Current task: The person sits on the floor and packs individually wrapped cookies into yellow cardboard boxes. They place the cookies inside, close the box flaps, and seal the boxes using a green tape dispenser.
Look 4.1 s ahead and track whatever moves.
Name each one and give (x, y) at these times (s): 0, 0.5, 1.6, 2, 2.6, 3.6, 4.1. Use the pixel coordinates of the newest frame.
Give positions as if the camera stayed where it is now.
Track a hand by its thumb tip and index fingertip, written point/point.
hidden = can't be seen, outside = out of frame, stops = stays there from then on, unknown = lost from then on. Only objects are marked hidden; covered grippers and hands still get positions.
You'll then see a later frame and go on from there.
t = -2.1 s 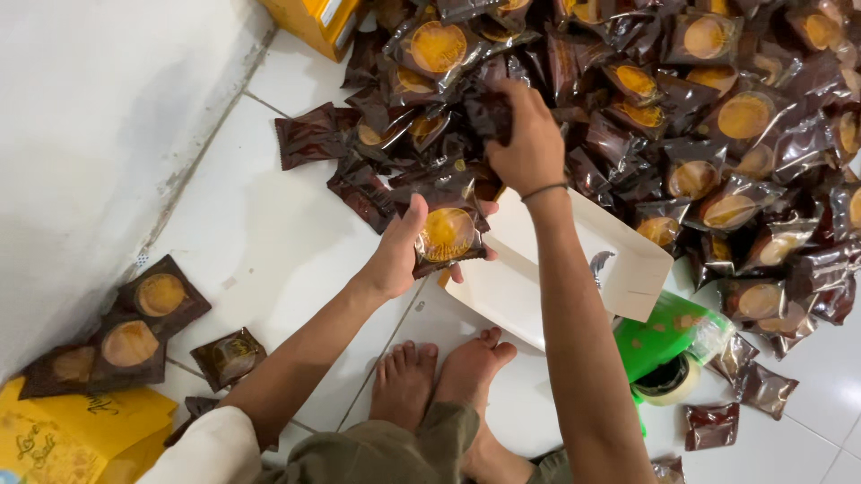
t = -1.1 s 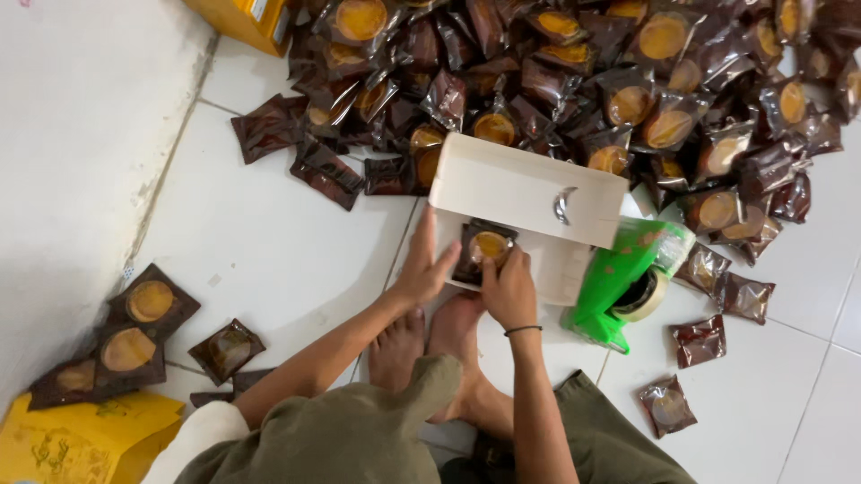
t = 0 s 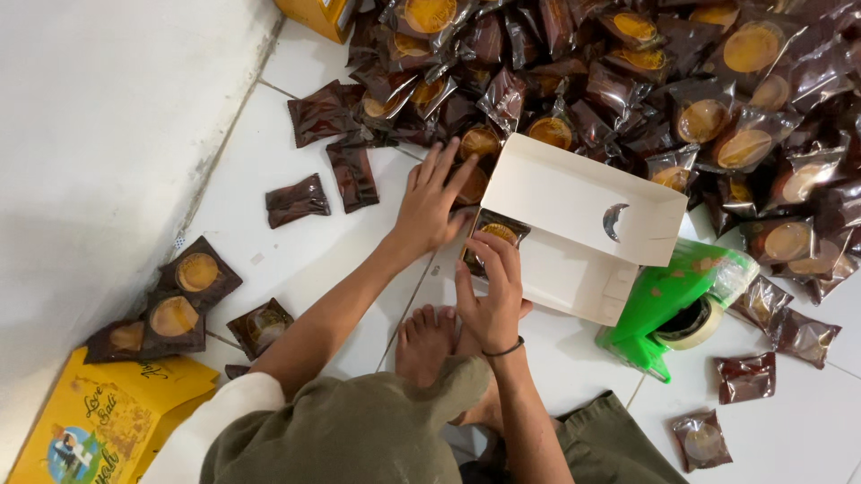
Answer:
brown-wrapped cookie: (495, 242) (403, 238) stops
brown-wrapped cookie: (468, 184) (523, 245) (571, 264) (548, 254) (568, 259) (594, 267) (598, 290)
brown-wrapped cookie: hidden hidden (467, 220) (481, 240) (472, 250) hidden hidden
left hand: (467, 218)/(474, 166) (464, 182)/(439, 107) (439, 222)/(463, 205) (483, 254)/(482, 219) (458, 244)/(473, 214) unknown
right hand: (464, 268)/(469, 248) (515, 258)/(527, 242) (569, 273)/(596, 245) (591, 277)/(566, 236) (597, 273)/(599, 243) (545, 276)/(585, 266) (555, 284)/(592, 269)

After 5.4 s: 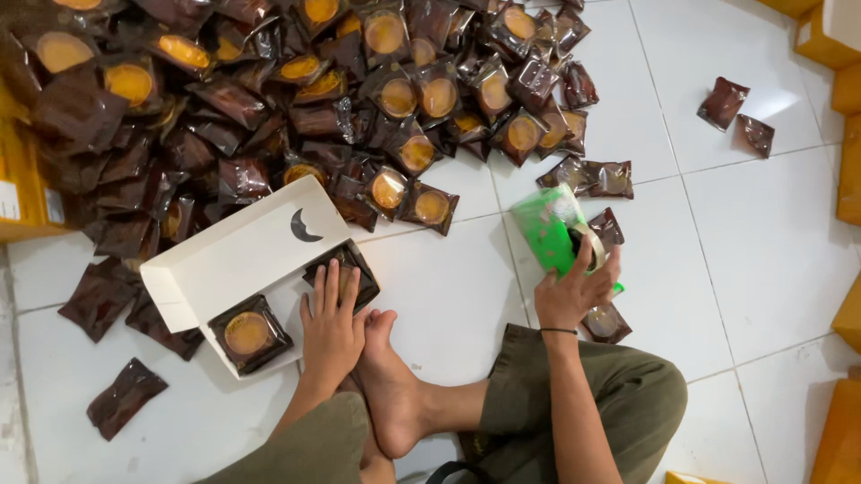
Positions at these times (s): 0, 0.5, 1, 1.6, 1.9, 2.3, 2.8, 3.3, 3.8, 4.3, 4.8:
yellow cardboard box with white interior: (253, 276) (253, 276) (253, 276) (253, 276) (253, 276) (253, 276) (283, 270) (310, 293) (326, 283) (402, 284) (438, 279)
brown-wrapped cookie: (430, 207) (432, 197) (323, 302) (312, 303) (324, 302) hidden hidden hidden hidden hidden hidden
brown-wrapped cookie: (387, 190) (387, 190) (386, 185) (311, 295) (328, 295) (302, 311) hidden hidden hidden hidden hidden
brown-wrapped cookie: (414, 152) (414, 152) (414, 152) (439, 184) (437, 223) (326, 343) (311, 299) hidden hidden hidden hidden
left hand: (368, 313)/(358, 276) (368, 321)/(353, 283) (337, 284)/(335, 286) (357, 306)/(341, 289) (333, 295)/(328, 276) (269, 337)/(247, 297) (190, 299)/(163, 277) (236, 351)/(249, 318) (339, 325)/(304, 273) (410, 314)/(418, 258) (473, 298)/(476, 278)
right hand: (552, 275)/(590, 243) (436, 225)/(438, 203) (388, 216)/(395, 182) (441, 200)/(460, 154) (437, 229)/(444, 220) (327, 349)/(329, 295) (286, 348)/(290, 293) (399, 262)/(378, 256) (365, 298)/(334, 248) (577, 305)/(652, 296) (538, 273)/(557, 265)

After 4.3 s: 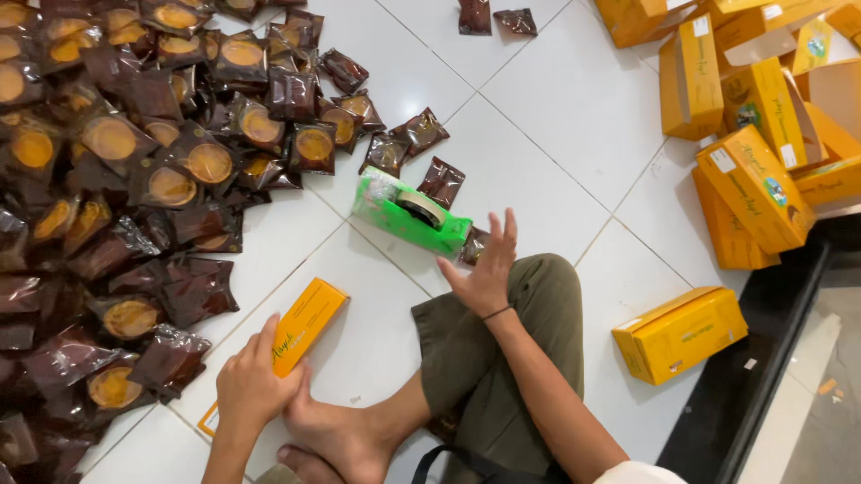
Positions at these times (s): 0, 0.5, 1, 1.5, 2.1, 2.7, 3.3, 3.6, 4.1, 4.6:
yellow cardboard box with white interior: (282, 350) (312, 322) (304, 323) (289, 315) (290, 301) stops
left hand: (306, 369)/(279, 319) (347, 320)/(339, 301) (339, 322)/(325, 298) (312, 301)/(307, 278) (298, 349)/(270, 310) (281, 341)/(257, 307) (292, 335)/(256, 326) stops
right hand: (432, 267)/(477, 222) (395, 258)/(406, 241) (370, 297)/(373, 275) (408, 238)/(414, 238) (301, 329)/(300, 306) (406, 238)/(407, 245) (398, 238)/(406, 231) (400, 231)/(406, 239) (394, 235)/(398, 237) (429, 278)/(429, 281)

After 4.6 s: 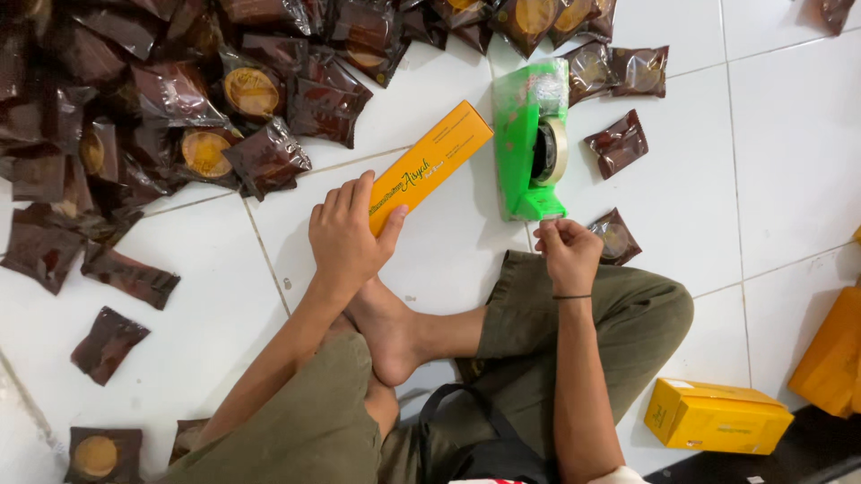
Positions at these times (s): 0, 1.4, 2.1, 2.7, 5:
yellow cardboard box with white interior: (414, 172) (494, 213) (449, 264) (445, 255) hidden
yellow cardboard box: (717, 417) (717, 417) (717, 417) (717, 417) (725, 435)
left hand: (409, 221)/(372, 187) (431, 330)/(416, 264) (474, 300)/(457, 288) (458, 309)/(476, 273) unknown
right hand: (546, 234)/(543, 237) (507, 229)/(485, 215) (529, 241)/(523, 247) (467, 283)/(488, 295) (706, 411)/(732, 457)

